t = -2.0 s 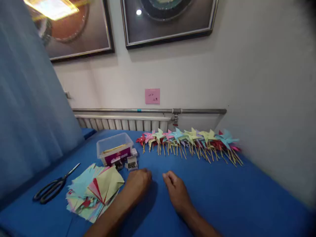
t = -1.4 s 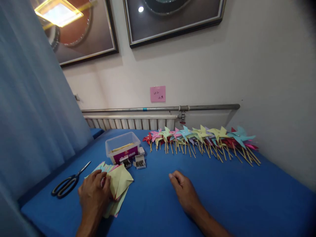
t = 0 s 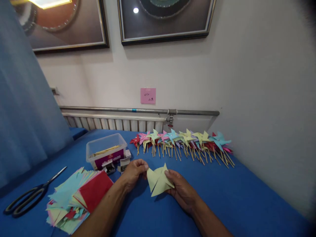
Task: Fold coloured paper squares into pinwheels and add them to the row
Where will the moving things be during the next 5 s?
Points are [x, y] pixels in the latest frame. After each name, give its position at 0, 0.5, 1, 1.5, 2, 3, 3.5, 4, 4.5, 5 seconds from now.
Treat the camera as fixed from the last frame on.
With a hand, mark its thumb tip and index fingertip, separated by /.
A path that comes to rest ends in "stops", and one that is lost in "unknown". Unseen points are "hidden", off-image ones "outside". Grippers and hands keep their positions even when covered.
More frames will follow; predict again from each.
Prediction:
left hand: [151, 165]/[148, 168] [151, 162]/[147, 165] [155, 166]/[154, 168] [156, 169]/[156, 167] [157, 169]/[158, 167] [157, 169]/[152, 170] [156, 169]/[152, 171] [155, 171]/[153, 173] [155, 175]/[160, 178] [156, 174]/[160, 177]

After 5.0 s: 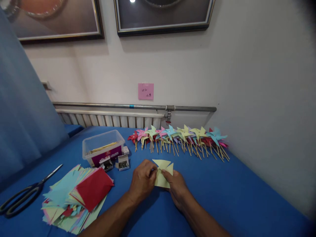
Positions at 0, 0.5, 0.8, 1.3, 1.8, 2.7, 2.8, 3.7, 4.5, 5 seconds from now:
left hand: [154, 170]/[158, 173] [155, 172]/[159, 174] [160, 168]/[158, 167] [155, 170]/[156, 174] [154, 168]/[153, 172] [153, 170]/[155, 174] [153, 170]/[155, 173] [156, 170]/[160, 171] [157, 171]/[159, 175] [158, 172]/[158, 177]

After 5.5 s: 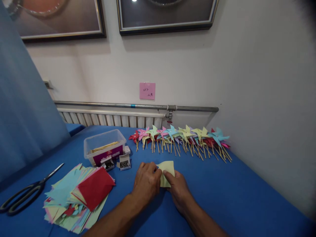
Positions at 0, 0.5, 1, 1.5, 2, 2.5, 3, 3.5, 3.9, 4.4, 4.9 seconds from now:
pale yellow paper square: [165, 173] [162, 172] [161, 173] [160, 173] [161, 175] stops
left hand: [159, 174]/[160, 177] [160, 169]/[157, 172] [161, 170]/[156, 172] [161, 169]/[155, 172] [161, 171]/[156, 173] [162, 176]/[158, 176] [160, 174]/[158, 173] [161, 175]/[160, 174] [161, 175]/[159, 174] stops

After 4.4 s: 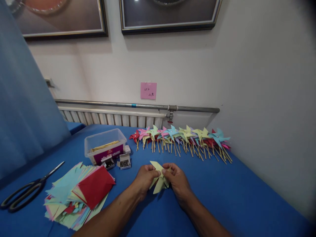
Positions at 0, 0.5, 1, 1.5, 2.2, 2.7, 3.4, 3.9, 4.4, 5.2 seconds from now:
pale yellow paper square: [159, 176] [160, 176] [160, 175] [155, 171] [153, 172] [155, 172] [157, 173] [158, 174] stops
left hand: [161, 174]/[158, 173] [163, 172]/[157, 173] [162, 171]/[157, 172] [155, 167]/[152, 166] [155, 168]/[150, 168] [155, 170]/[152, 169] [158, 170]/[155, 171] [159, 172]/[156, 172] stops
right hand: [162, 169]/[164, 167] [162, 168]/[165, 166] [160, 169]/[164, 165] [163, 168]/[162, 159] [162, 174]/[158, 172] [161, 178]/[161, 178] [160, 172]/[160, 162] [160, 171]/[159, 166] [160, 170]/[161, 163] [162, 172]/[163, 164]

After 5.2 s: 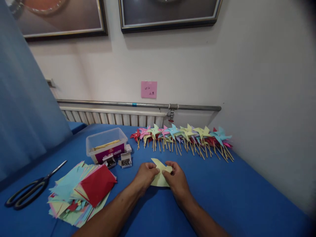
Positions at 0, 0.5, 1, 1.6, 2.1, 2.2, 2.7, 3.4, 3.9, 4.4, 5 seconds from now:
pale yellow paper square: [161, 173] [161, 173] [160, 174] [161, 174] [161, 174] [161, 174] [161, 173] [160, 172] [161, 173] [155, 168] [154, 165]
left hand: [161, 170]/[158, 171] [162, 169]/[158, 173] [162, 170]/[157, 172] [160, 170]/[158, 172] [160, 169]/[157, 173] [160, 168]/[158, 173] [161, 169]/[158, 173] [162, 170]/[157, 170] [161, 172]/[158, 172] [157, 166]/[155, 165] [156, 165]/[151, 164]
right hand: [163, 170]/[164, 162] [162, 171]/[164, 163] [162, 169]/[162, 163] [163, 169]/[163, 163] [163, 169]/[163, 163] [163, 170]/[163, 163] [163, 169]/[164, 163] [161, 169]/[163, 162] [161, 171]/[162, 160] [163, 170]/[162, 157] [157, 174]/[155, 175]

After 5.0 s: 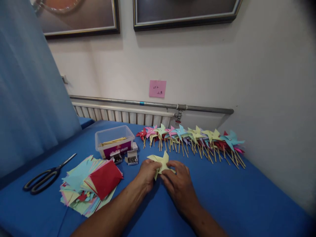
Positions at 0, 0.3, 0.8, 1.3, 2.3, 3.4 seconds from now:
pale yellow paper square: [161, 165] [162, 165] [164, 166] [165, 167] [168, 170] [168, 169]
left hand: [163, 165]/[158, 164] [165, 167]/[163, 164] [167, 169]/[166, 166] [167, 168]/[166, 165] [170, 171]/[167, 170] [170, 168]/[164, 170]
right hand: [164, 174]/[162, 174] [168, 169]/[166, 173] [169, 170]/[168, 176] [168, 171]/[169, 177] [168, 168]/[166, 167] unknown

